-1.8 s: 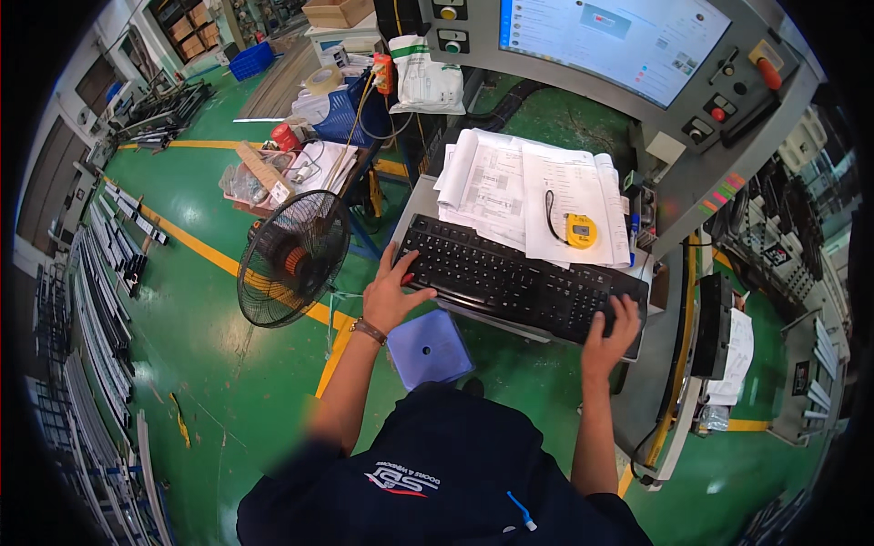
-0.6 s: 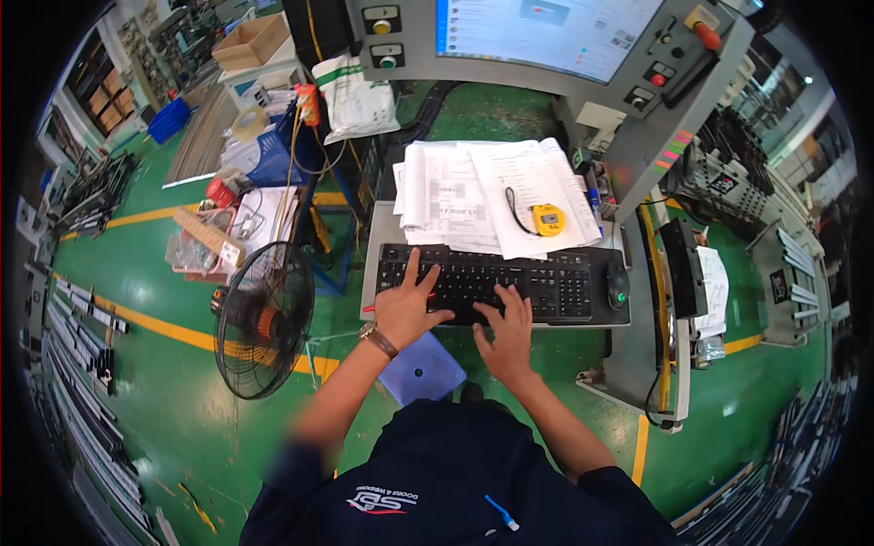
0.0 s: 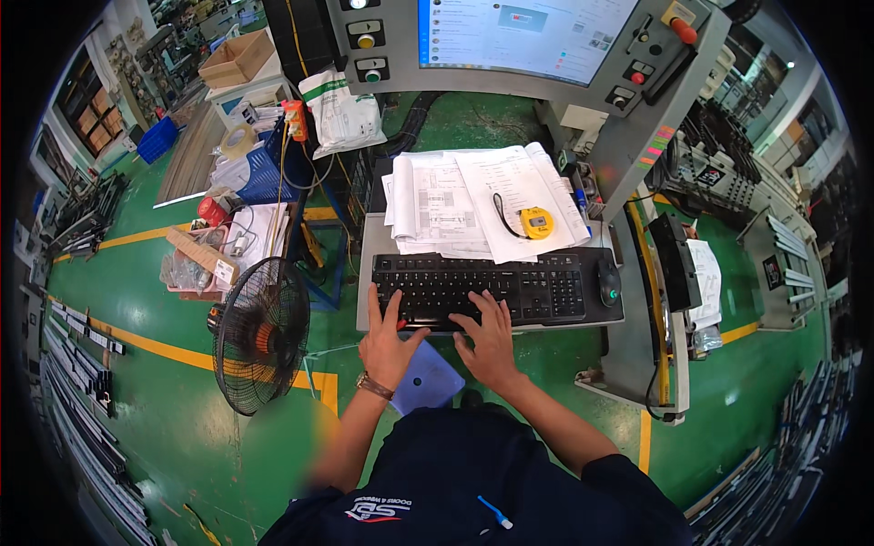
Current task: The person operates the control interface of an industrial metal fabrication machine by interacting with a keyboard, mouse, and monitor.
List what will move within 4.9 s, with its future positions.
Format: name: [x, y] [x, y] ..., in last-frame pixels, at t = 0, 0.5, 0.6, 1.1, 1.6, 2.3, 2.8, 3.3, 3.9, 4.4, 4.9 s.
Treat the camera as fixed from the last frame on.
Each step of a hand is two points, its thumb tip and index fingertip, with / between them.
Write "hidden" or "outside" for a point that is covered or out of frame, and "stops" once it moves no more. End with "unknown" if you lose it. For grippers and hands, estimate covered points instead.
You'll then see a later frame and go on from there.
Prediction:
left hand: [428, 333]/[400, 294] [423, 331]/[388, 298] [422, 331]/[388, 298] [420, 334]/[394, 294] [443, 332]/[430, 287] [431, 330]/[403, 286] [429, 328]/[406, 290] [429, 330]/[411, 287] [424, 331]/[404, 295] [437, 328]/[421, 286] [413, 326]/[377, 293]
right hand: [458, 336]/[453, 316] [470, 321]/[465, 304] [472, 317]/[471, 297] [443, 310]/[438, 292] [460, 314]/[458, 298] [468, 304]/[465, 292] [468, 318]/[465, 301] [474, 313]/[480, 290] [465, 327]/[464, 310] [495, 319]/[505, 295] [497, 322]/[508, 298]

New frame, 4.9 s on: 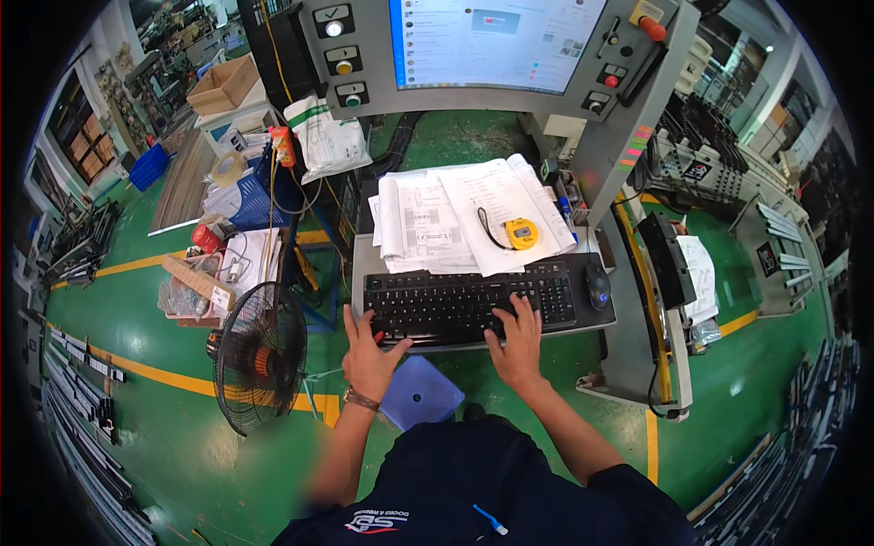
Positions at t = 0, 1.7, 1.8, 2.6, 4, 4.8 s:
red pen: [376, 339] [403, 349] [404, 351] [400, 346] [387, 342] [392, 345]
left hand: [407, 343]/[369, 312] [414, 349]/[406, 320] [416, 351]/[409, 322] [421, 351]/[404, 318] [416, 348]/[382, 312] [414, 348]/[396, 317]
right hand: [489, 334]/[498, 310] [472, 339]/[473, 316] [470, 339]/[470, 316] [461, 333]/[459, 310] [453, 332]/[448, 322] [445, 317]/[440, 302]

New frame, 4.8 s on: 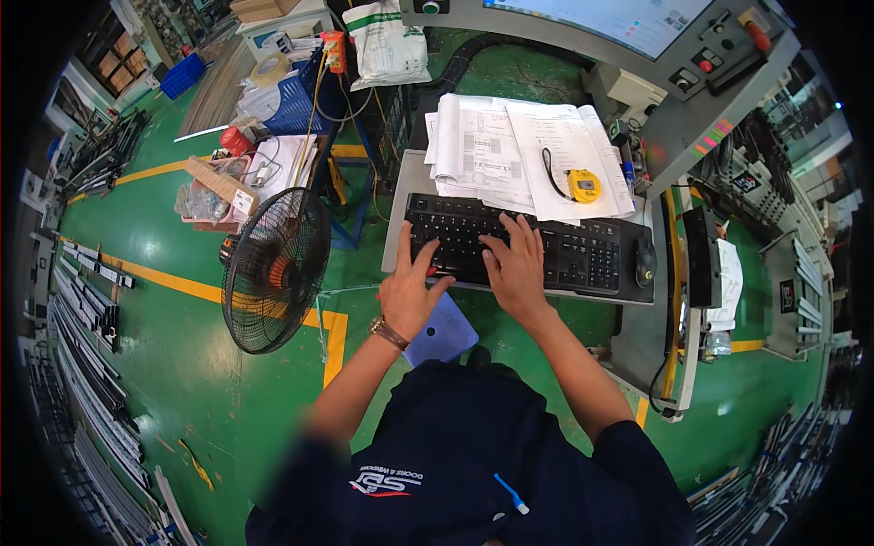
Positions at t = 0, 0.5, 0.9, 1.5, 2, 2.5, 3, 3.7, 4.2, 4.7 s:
red pen: [425, 274] [426, 266] [406, 259] [403, 263] [435, 260] [431, 252] [439, 321] hidden hidden hidden
left hand: [448, 282]/[436, 245] [451, 272]/[432, 233] [456, 257]/[427, 217] [450, 263]/[426, 222] [476, 270]/[461, 225] [457, 259]/[435, 220] [456, 314]/[454, 307] [395, 362]/[390, 368] [420, 351]/[416, 358] [438, 375]/[434, 382]
right hand: [488, 255]/[486, 238] [495, 282]/[494, 263] [511, 269]/[516, 243] [515, 269]/[511, 253] unknown

